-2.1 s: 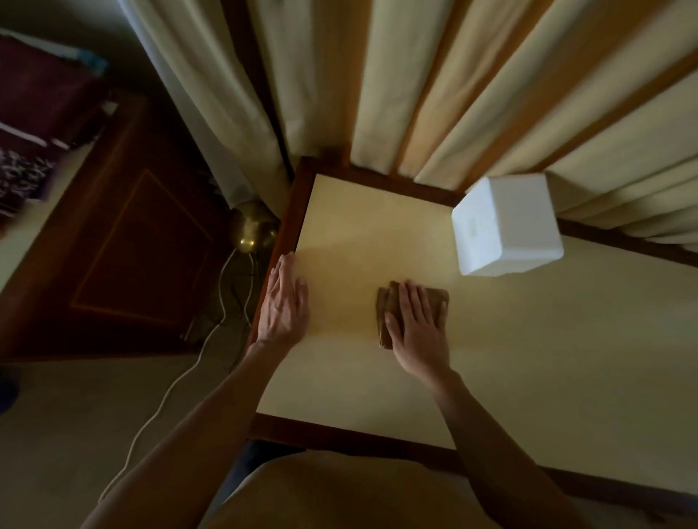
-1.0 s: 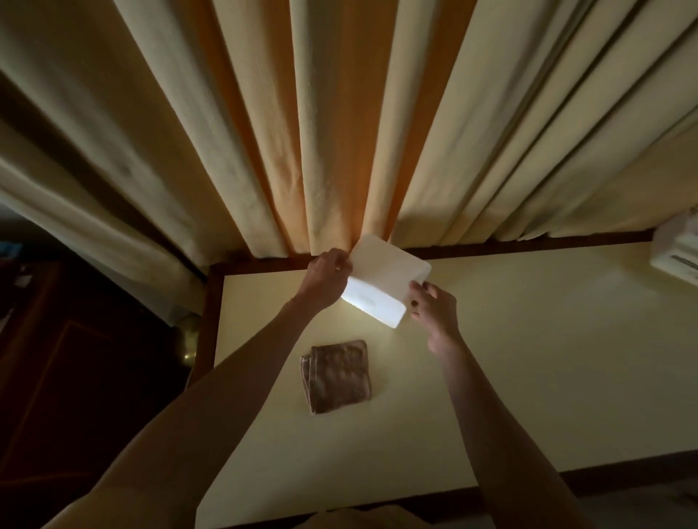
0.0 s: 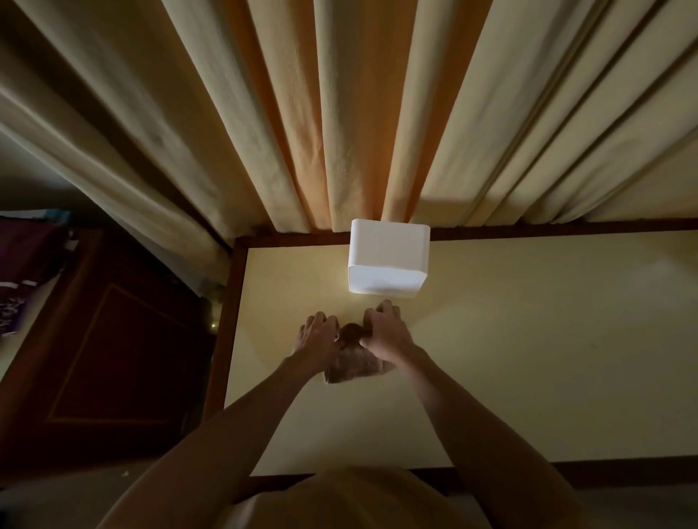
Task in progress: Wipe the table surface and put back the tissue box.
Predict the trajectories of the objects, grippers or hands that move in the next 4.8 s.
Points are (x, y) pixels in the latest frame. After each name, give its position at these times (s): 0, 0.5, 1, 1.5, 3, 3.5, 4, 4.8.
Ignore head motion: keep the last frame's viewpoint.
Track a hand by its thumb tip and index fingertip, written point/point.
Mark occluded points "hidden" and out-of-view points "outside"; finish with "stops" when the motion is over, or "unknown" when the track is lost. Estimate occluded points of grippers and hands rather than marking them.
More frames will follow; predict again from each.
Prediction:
folded brown cloth: (354, 353) (353, 355) (377, 321) (389, 267) (396, 237) (388, 245) (392, 250) (395, 269)
white tissue box with wooden lid: (388, 257) (388, 257) (388, 257) (388, 257) (388, 257) (386, 272) (387, 263) (385, 262)
left hand: (341, 339)/(337, 332) (343, 340)/(341, 337) (356, 303)/(356, 300) (367, 250)/(367, 247) (385, 231)/(380, 221) (379, 239)/(373, 217) stops
right hand: (366, 339)/(369, 328) (364, 346)/(367, 341) (397, 318)/(407, 323) (412, 261)/(417, 263) (390, 235)/(397, 217) (389, 243)/(393, 224) (395, 245)/(396, 220) (395, 265)/(401, 240)

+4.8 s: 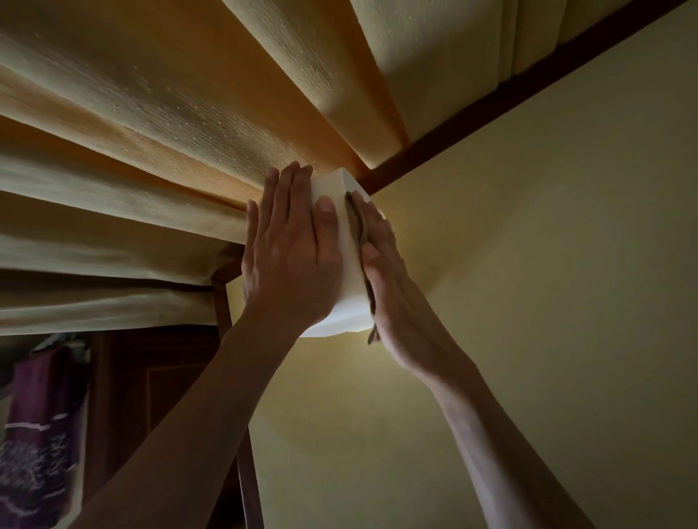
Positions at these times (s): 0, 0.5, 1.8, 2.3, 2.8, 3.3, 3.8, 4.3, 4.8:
folded brown cloth: (363, 262) (367, 249) (369, 236) (333, 204) (352, 242) (354, 245) (377, 308) (345, 404) (359, 442)
white tissue box with wooden lid: (334, 260) (333, 257) (339, 260) (335, 281) (291, 301) (277, 300) stops
left hand: (319, 200)/(301, 163) (316, 194)/(303, 166) (318, 197)/(304, 170) (327, 205)/(304, 170) (306, 205)/(333, 176) (315, 211)/(339, 186) (342, 257)/(348, 231) (279, 368)/(273, 369) (311, 441)/(306, 413)
right hand: (372, 245)/(360, 190) (376, 237)/(369, 193) (369, 206)/(361, 171) (334, 197)/(337, 152) (313, 224)/(352, 191) (340, 249)/(355, 256) (347, 278)/(347, 279) (371, 404)/(366, 377) (372, 414)/(362, 374)

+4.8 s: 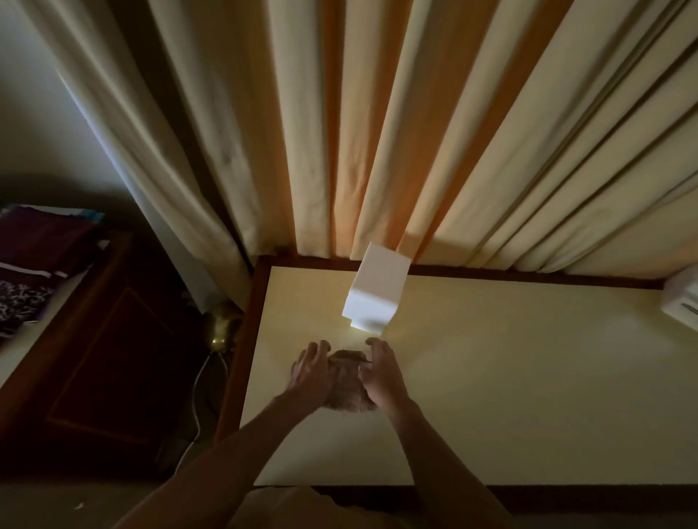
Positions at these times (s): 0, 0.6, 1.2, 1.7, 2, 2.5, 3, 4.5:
folded brown cloth: (348, 382) (343, 367) stops
white tissue box with wooden lid: (377, 288) (377, 288) (378, 285) (368, 292) (366, 292) (348, 286) (304, 279) (301, 272)
left hand: (328, 367)/(328, 353) (332, 391)/(340, 359) (359, 270)/(352, 259) (345, 293)/(348, 294) (343, 266)/(328, 264) (323, 268)/(314, 293) (263, 260)/(268, 289) (291, 254)/(287, 248)
right hand: (365, 367)/(365, 348) (347, 382)/(347, 360) (384, 289)/(398, 281) (393, 286)/(391, 271) (384, 300)/(402, 298) (374, 281)/(376, 270) (314, 250)/(316, 249) (296, 239)/(297, 245)

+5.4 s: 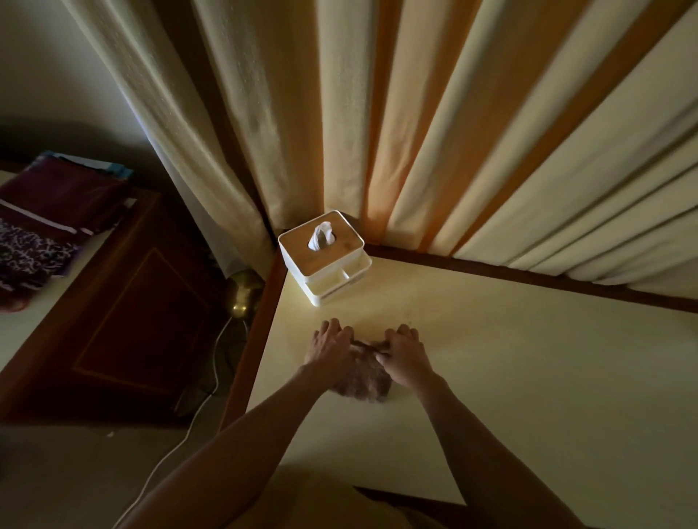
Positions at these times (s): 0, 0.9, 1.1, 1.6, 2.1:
folded brown cloth: (364, 372) (438, 394) (483, 426) (576, 467) (560, 452)
left hand: (348, 347)/(351, 334) (416, 382)/(424, 377) (459, 408)/(467, 400) (547, 446)/(554, 440) (543, 443)/(531, 422)
right hand: (379, 354)/(384, 345) (459, 393)/(458, 398) (509, 424)/(509, 417) (593, 447)/(595, 445) (583, 447)/(583, 435)

